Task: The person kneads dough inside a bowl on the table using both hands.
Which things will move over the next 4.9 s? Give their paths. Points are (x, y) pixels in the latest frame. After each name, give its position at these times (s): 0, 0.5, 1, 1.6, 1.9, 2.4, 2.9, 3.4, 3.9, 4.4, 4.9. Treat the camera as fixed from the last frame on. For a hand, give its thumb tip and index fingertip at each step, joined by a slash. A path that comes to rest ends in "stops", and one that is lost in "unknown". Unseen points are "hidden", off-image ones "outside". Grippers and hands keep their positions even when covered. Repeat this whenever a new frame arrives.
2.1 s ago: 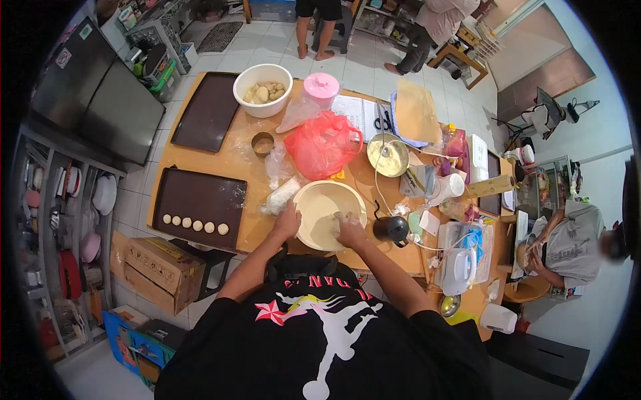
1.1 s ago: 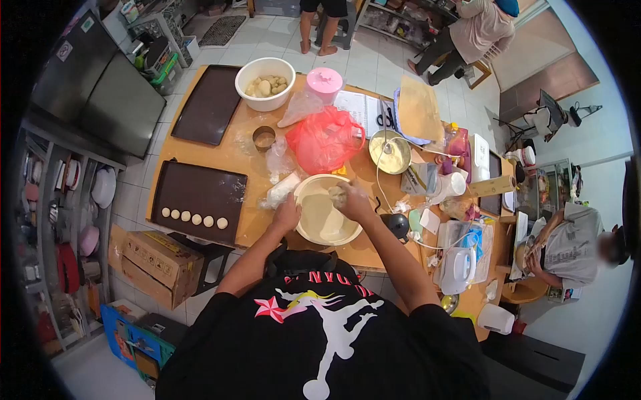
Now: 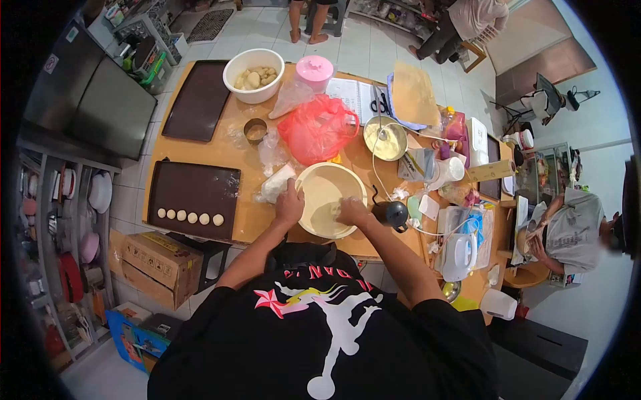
sticky lump of dough: (339, 210) (322, 218) (334, 210) (340, 197) (333, 200) (326, 198) (327, 205) (328, 207) (323, 200) (333, 219) (323, 209)
right hand: (336, 218)/(343, 206) (315, 216)/(319, 219) (327, 206)/(334, 202) (336, 199)/(340, 189) (333, 209)/(335, 192) (328, 206)/(333, 192) (323, 214)/(332, 193) (335, 210)/(333, 201) (319, 203)/(319, 198) (332, 224)/(332, 222) (320, 210)/(322, 210)

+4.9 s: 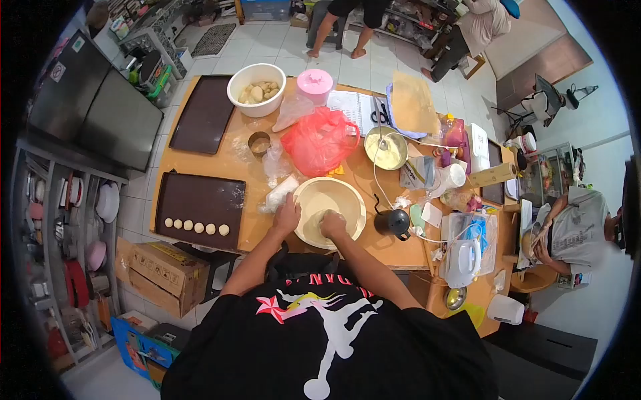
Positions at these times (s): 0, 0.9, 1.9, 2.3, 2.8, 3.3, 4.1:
sticky lump of dough: (327, 219) (326, 220) (318, 221) (321, 224) (324, 225) (331, 236) (324, 228)
right hand: (323, 220)/(326, 220) (325, 220)/(325, 217) (314, 223)/(316, 225) (314, 208)/(309, 210) (325, 227)/(324, 221) (339, 239)/(341, 237) (331, 238)/(333, 239)

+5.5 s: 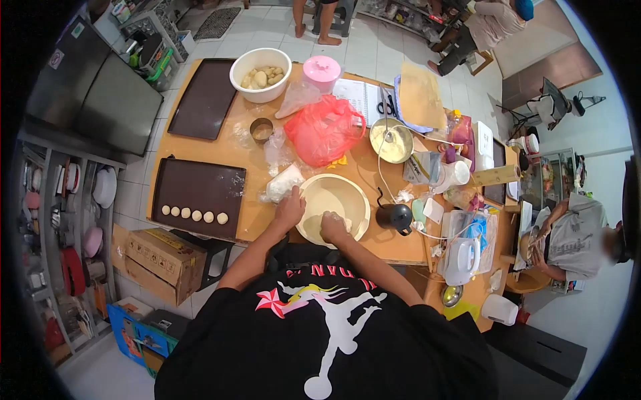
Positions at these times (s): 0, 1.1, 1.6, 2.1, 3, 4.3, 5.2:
sticky lump of dough: (337, 222) (329, 225) (327, 217) (328, 214) (327, 216) (324, 207) (325, 220)
right hand: (326, 225)/(325, 221) (331, 234)/(334, 219) (334, 229)/(329, 222) (331, 224)/(333, 221) (335, 222)/(342, 214) (328, 207)/(329, 201) (331, 220)/(329, 215)

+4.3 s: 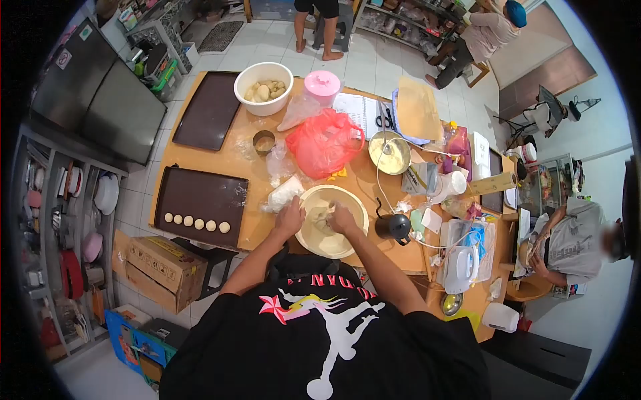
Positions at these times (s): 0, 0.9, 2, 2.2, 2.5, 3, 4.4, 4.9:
sticky lump of dough: (324, 217) (326, 230) (330, 232) (326, 232) (321, 232) (311, 232) (329, 243) (327, 233)
right hand: (328, 217)/(329, 211) (331, 230)/(329, 224) (340, 228)/(343, 227) (334, 225)/(335, 229) (332, 226)/(333, 225) (313, 239)/(317, 234) (337, 245)/(336, 242) (330, 236)/(331, 236)

